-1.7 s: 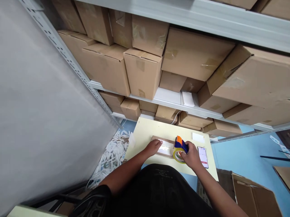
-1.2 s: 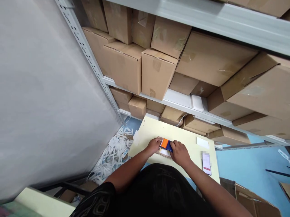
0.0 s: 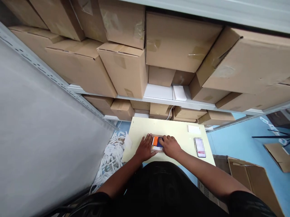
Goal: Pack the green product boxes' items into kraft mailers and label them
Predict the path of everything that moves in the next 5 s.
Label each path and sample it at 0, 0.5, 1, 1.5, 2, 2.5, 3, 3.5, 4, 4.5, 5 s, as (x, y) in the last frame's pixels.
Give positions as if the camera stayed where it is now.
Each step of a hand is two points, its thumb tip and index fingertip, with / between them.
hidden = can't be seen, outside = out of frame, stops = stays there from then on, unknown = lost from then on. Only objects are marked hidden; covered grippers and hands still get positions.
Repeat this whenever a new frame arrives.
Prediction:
kraft mailer box: (159, 145) (162, 144) (163, 143) (162, 143) (161, 144) (162, 141) (163, 134) (163, 134) (163, 134) (163, 134) (157, 129)
blue and orange tape dispenser: (158, 142) (175, 143) (185, 146) (183, 157) (184, 151) (187, 150) (184, 151) (184, 151) (184, 160) (192, 161) (178, 160)
left hand: (157, 152)/(154, 137) (157, 151)/(154, 136) (156, 150)/(154, 136) (157, 151)/(154, 136) (154, 150)/(146, 136) (154, 143)/(150, 137) (152, 135)/(151, 135) (163, 147)/(163, 149) (180, 151)/(178, 154) (185, 143)/(182, 145) (181, 136)/(179, 133)
right hand: (164, 147)/(161, 141) (182, 150)/(177, 143) (191, 151)/(186, 147) (183, 153)/(182, 150) (185, 150)/(186, 144) (172, 143)/(172, 139) (182, 141)/(181, 137) (188, 152)/(188, 151) (184, 167)/(190, 157) (189, 162)/(191, 156) (177, 155)/(176, 155)

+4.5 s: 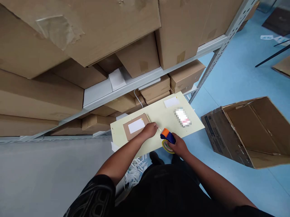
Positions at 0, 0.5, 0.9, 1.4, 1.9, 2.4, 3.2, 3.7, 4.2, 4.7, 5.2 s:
kraft mailer box: (137, 127) (133, 125) (137, 129) (136, 137) (135, 134) (136, 132) (137, 132) (139, 135) (139, 133) (135, 132) (136, 132)
blue and orange tape dispenser: (168, 140) (159, 144) (153, 148) (151, 140) (150, 134) (150, 144) (151, 134) (151, 129) (156, 143) (151, 136) (152, 132)
left hand: (158, 126)/(157, 129) (158, 118)/(156, 116) (138, 119)/(140, 113) (128, 152)/(127, 134) (140, 147)/(132, 134) (146, 143)/(136, 134) (140, 140)/(132, 129) (138, 152)/(135, 137) (140, 147)/(134, 134) (142, 149)/(136, 138) (135, 143)/(127, 130)
right hand: (167, 142)/(170, 134) (159, 139)/(159, 139) (155, 143)/(155, 142) unknown

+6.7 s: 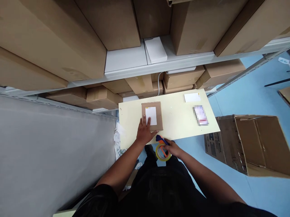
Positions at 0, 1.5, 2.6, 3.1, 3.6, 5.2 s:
blue and orange tape dispenser: hidden (180, 122) (178, 116) (135, 66) (125, 59) (125, 55)
left hand: (158, 131)/(149, 117) (158, 131)/(149, 118) (130, 135)/(132, 133) (125, 143)/(126, 142) (125, 149)/(127, 148) (139, 113)/(142, 117)

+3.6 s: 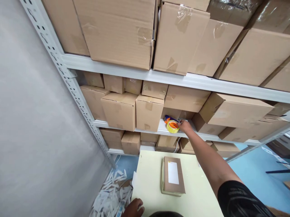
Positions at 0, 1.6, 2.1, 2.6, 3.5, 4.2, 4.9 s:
kraft mailer box: (173, 175) (177, 178) stops
white shipping label: (204, 163) (204, 163) (204, 163) (204, 163) (204, 163) (202, 161) (196, 160)
left hand: (143, 210)/(143, 210) (167, 163)/(167, 169) (167, 178)/(165, 179) (171, 166)/(170, 167) (202, 163)/(203, 162) (202, 162)/(201, 163) (201, 164)/(198, 161)
right hand: (177, 123)/(179, 123) (188, 166)/(186, 174) (193, 180)/(191, 188) unknown

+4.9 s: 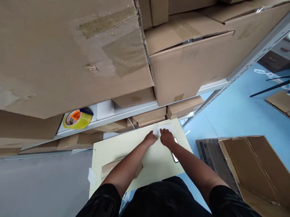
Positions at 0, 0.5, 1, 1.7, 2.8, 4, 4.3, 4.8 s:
white shipping label: (157, 131) (153, 131) (137, 142) (97, 176) (98, 189) (84, 209) (93, 190) (91, 189)
left hand: (156, 138)/(156, 134) (151, 130)/(151, 131) (131, 140)/(132, 145) (48, 209)/(54, 207) outside outside outside outside
right hand: (162, 137)/(160, 130) (161, 134)/(158, 127) (148, 146)/(147, 132) (71, 200)/(83, 191) (79, 212)/(85, 208) outside (75, 208)/(77, 212) (71, 210)/(78, 210)

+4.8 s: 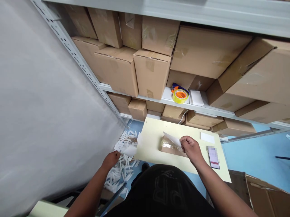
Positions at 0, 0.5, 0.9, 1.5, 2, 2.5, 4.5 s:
kraft mailer box: (174, 147) (174, 147) (174, 147) (174, 147) (174, 147) (174, 145) (278, 183)
white shipping label: (173, 139) (172, 139) (171, 137) (178, 141) (176, 144) (176, 144) outside
left hand: (120, 153)/(119, 158) (115, 150)/(116, 151) (128, 136)/(130, 138) (171, 138)/(168, 141) (169, 143)/(168, 145) (169, 140)/(167, 138) (285, 173)/(274, 166)
right hand: (181, 140)/(180, 143) (179, 139)/(179, 143) (182, 139)/(182, 142) (188, 148)/(186, 146) (183, 149)/(180, 148) (186, 147)/(186, 144) outside

